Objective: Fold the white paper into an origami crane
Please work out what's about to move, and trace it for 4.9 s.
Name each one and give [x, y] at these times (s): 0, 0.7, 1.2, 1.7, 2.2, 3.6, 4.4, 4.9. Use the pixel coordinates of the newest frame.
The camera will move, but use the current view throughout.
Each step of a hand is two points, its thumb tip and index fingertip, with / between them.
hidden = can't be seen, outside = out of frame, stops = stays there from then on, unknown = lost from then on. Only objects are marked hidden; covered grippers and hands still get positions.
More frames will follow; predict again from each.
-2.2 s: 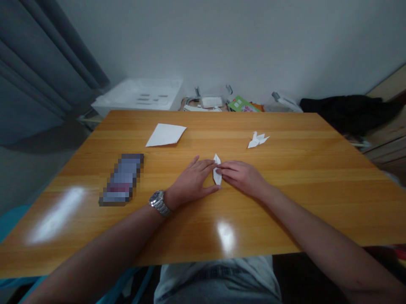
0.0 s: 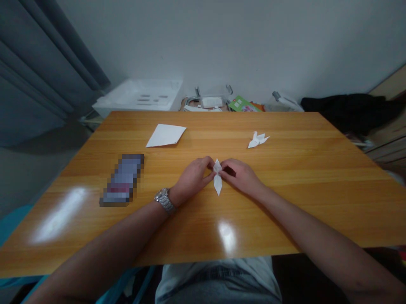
small folded white paper: [218, 177] [217, 176] [214, 174] [211, 170] [212, 170] [209, 172] [213, 169] [213, 169]
left hand: [216, 173]/[214, 169] [216, 171]/[216, 168] [219, 175]/[215, 168] [212, 172]/[214, 165] [215, 183]/[216, 171] [211, 187]/[217, 171] [211, 187]/[215, 173] [212, 183]/[216, 173]
right hand: [220, 173]/[221, 172] [221, 172]/[219, 171] [220, 176]/[215, 172] [223, 175]/[218, 164] [224, 178]/[219, 164] [218, 183]/[212, 165] [219, 178]/[216, 161] [221, 175]/[219, 159]

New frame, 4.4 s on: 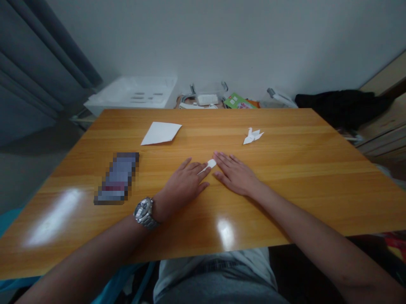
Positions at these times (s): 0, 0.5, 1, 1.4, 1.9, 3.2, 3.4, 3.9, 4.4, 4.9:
left hand: [208, 183]/[211, 170] [209, 180]/[212, 170] [210, 181]/[212, 169] [210, 181]/[213, 170] [210, 180]/[214, 169] [208, 171]/[207, 171] [209, 171]/[207, 170] [207, 170]/[206, 168] [210, 178]/[216, 171] [210, 176]/[213, 168]
right hand: [215, 174]/[212, 158] [217, 171]/[215, 156] [217, 177]/[210, 162] [215, 175]/[211, 161] [217, 170]/[209, 161] [219, 169]/[216, 167] [219, 168]/[217, 168] [221, 165]/[216, 164] [222, 165]/[218, 165] [219, 172]/[212, 168]

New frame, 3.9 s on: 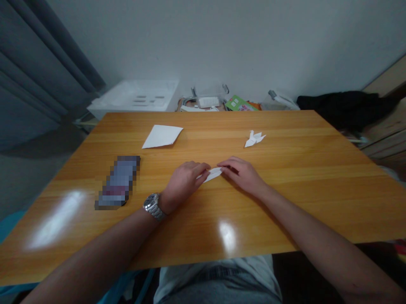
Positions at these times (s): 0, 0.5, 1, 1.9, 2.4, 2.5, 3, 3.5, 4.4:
left hand: [208, 173]/[208, 172] [211, 182]/[217, 175] [211, 180]/[215, 171] [208, 177]/[212, 169] [212, 179]/[213, 173] [212, 179]/[213, 173] [212, 179]/[212, 175] [211, 176]/[213, 174] [210, 173]/[209, 168]
right hand: [222, 169]/[217, 168] [223, 169]/[219, 168] [220, 176]/[213, 172] [218, 178]/[214, 179] [219, 177]/[213, 175] [219, 177]/[213, 176] [218, 179]/[213, 177] [217, 176]/[214, 176] [216, 173]/[215, 167]

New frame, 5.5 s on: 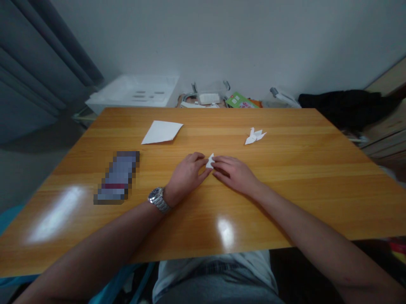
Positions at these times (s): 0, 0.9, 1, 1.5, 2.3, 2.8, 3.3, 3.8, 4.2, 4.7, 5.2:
left hand: [211, 169]/[210, 162] [209, 171]/[211, 162] [210, 174]/[211, 165] [211, 181]/[214, 165] [211, 181]/[213, 165] [210, 181]/[213, 167] [211, 177]/[213, 167] [210, 175]/[213, 168] [210, 174]/[212, 173] [210, 171]/[209, 171] [210, 170]/[210, 171]
right hand: [215, 173]/[210, 167] [216, 177]/[212, 160] [217, 176]/[213, 158] [216, 174]/[211, 159] [214, 175]/[208, 159] [214, 174]/[210, 158] [217, 170]/[215, 154] [218, 169]/[215, 155] [219, 172]/[215, 170] stops

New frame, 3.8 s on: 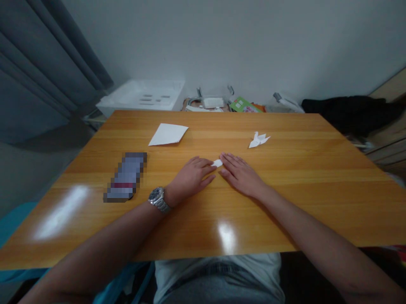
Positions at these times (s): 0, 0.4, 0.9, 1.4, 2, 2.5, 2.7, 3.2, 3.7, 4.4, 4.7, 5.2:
small folded white paper: [218, 163] [218, 169] [216, 170] [217, 170] [218, 170] stops
right hand: [222, 172]/[219, 157] [223, 174]/[219, 172] [222, 174]/[219, 174] [222, 173]/[219, 174] [222, 171]/[219, 170] [221, 171]/[219, 171] [221, 172]/[220, 170] [221, 172]/[222, 173] stops

